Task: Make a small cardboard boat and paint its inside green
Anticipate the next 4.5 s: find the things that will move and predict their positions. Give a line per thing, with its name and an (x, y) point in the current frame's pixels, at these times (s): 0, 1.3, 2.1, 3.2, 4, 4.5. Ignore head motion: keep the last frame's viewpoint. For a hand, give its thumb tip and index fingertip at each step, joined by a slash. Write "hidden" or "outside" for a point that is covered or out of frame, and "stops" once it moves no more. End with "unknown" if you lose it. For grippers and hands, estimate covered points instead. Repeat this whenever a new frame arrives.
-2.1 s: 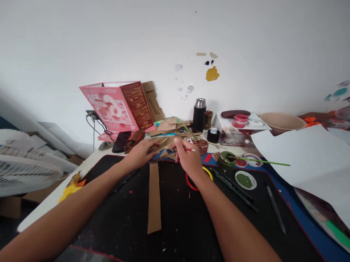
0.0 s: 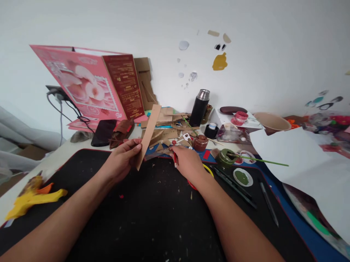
brown cardboard strip: (148, 136) (137, 133) (137, 133) (127, 125) (115, 116) (108, 116)
red and yellow scissors: (201, 173) (192, 171) (197, 192) (160, 163) (165, 161) (158, 172)
red pencil: (174, 158) (164, 151) stops
left hand: (145, 145)/(143, 142) (140, 141)/(138, 142) (139, 141)/(142, 142) (130, 133)/(129, 137) (124, 119)/(121, 127) (124, 121)/(120, 128)
right hand: (174, 155)/(169, 151) (197, 175)/(195, 171) (194, 186)/(195, 186) (160, 152)/(146, 157) (159, 150)/(153, 156) (145, 163)/(148, 166)

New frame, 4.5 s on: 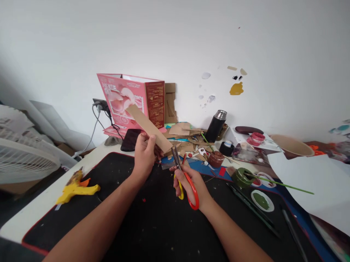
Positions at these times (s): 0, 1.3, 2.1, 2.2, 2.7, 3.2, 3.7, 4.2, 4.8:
left hand: (158, 133)/(152, 138) (164, 137)/(156, 141) (164, 138)/(156, 141) (164, 138)/(156, 141) (165, 138)/(157, 141) (165, 139)/(157, 142) (163, 138)/(158, 143) stops
right hand: (173, 169)/(171, 174) (171, 170)/(169, 174) (171, 171)/(170, 176) (171, 171)/(170, 176) (169, 172)/(169, 175) (169, 172)/(171, 177) (170, 172)/(173, 178) stops

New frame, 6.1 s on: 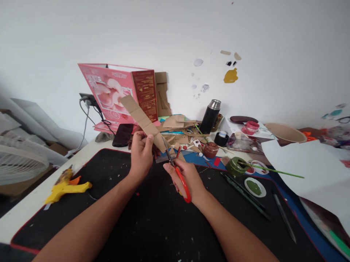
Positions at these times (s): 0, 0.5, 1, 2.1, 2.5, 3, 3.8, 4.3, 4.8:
brown cardboard strip: (144, 122) (145, 125) (146, 125) (150, 126) (150, 126) (150, 126) (153, 126) (156, 129) (156, 129)
left hand: (153, 132)/(148, 137) (154, 134)/(149, 138) (155, 134)/(150, 138) (159, 136)/(153, 140) (160, 136)/(154, 139) (159, 136)/(154, 140) (162, 136)/(155, 140) (164, 138)/(157, 142) (164, 139)/(157, 142)

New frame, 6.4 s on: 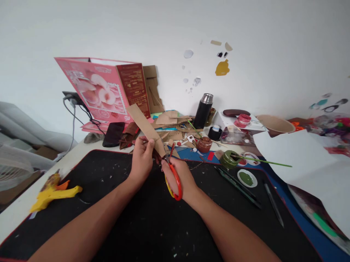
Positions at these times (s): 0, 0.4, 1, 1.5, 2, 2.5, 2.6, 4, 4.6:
brown cardboard strip: (147, 129) (143, 126) (149, 132) (151, 134) (149, 132) (130, 123) (128, 124) (139, 123) (138, 123)
red and yellow scissors: (171, 172) (176, 163) (177, 162) (175, 164) (173, 166) (167, 173) (165, 172) (163, 177) (163, 177)
left hand: (156, 137)/(150, 141) (153, 135)/(146, 139) (158, 137)/(154, 145) (155, 135)/(151, 144) (154, 135)/(152, 143) (134, 125)/(133, 133) (132, 123)/(131, 132) (141, 128)/(136, 139) (140, 127)/(135, 139)
right hand: (159, 161)/(164, 172) (165, 151)/(166, 161) (163, 152)/(169, 160) (163, 154)/(165, 160) (160, 156)/(161, 163) (156, 163)/(150, 168) (156, 166)/(149, 168) (145, 173)/(147, 176) (146, 172)/(148, 176)

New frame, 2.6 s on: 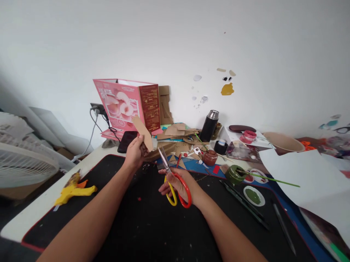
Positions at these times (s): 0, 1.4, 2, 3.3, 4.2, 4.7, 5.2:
brown cardboard strip: (143, 133) (154, 133) (153, 134) (154, 133) (154, 134) (154, 135) (150, 136)
red and yellow scissors: (173, 180) (170, 184) (170, 184) (170, 185) (170, 184) (170, 184) (170, 188)
left hand: (146, 133)/(144, 141) (155, 138)/(148, 147) (154, 137)/(148, 146) (156, 139)/(149, 147) (156, 138)/(149, 147) (156, 139)/(149, 147) (146, 131)/(156, 135)
right hand: (166, 172)/(157, 175) (156, 178)/(156, 182) (156, 177)/(156, 182) (156, 178)/(156, 182) (154, 180)/(163, 189) (156, 178)/(162, 188) (154, 181)/(161, 191)

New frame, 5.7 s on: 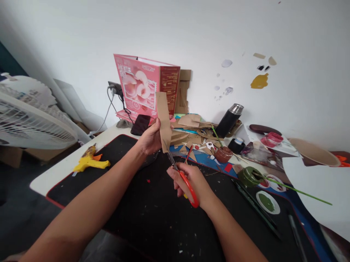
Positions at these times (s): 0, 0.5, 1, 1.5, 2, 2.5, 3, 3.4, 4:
left hand: (162, 113)/(170, 118) (160, 114)/(169, 117) (160, 116)/(169, 118) (161, 117)/(169, 119) (160, 116)/(169, 119) (159, 115)/(170, 117) (160, 116)/(170, 118) (162, 120)/(170, 120) (164, 121)/(171, 121)
right hand: (164, 169)/(168, 175) (165, 169)/(169, 176) (165, 170)/(172, 180) (164, 171)/(171, 179) (163, 180)/(163, 173) (160, 188)/(161, 171) (160, 180)/(162, 173) (162, 174)/(164, 174) (164, 171)/(173, 180)

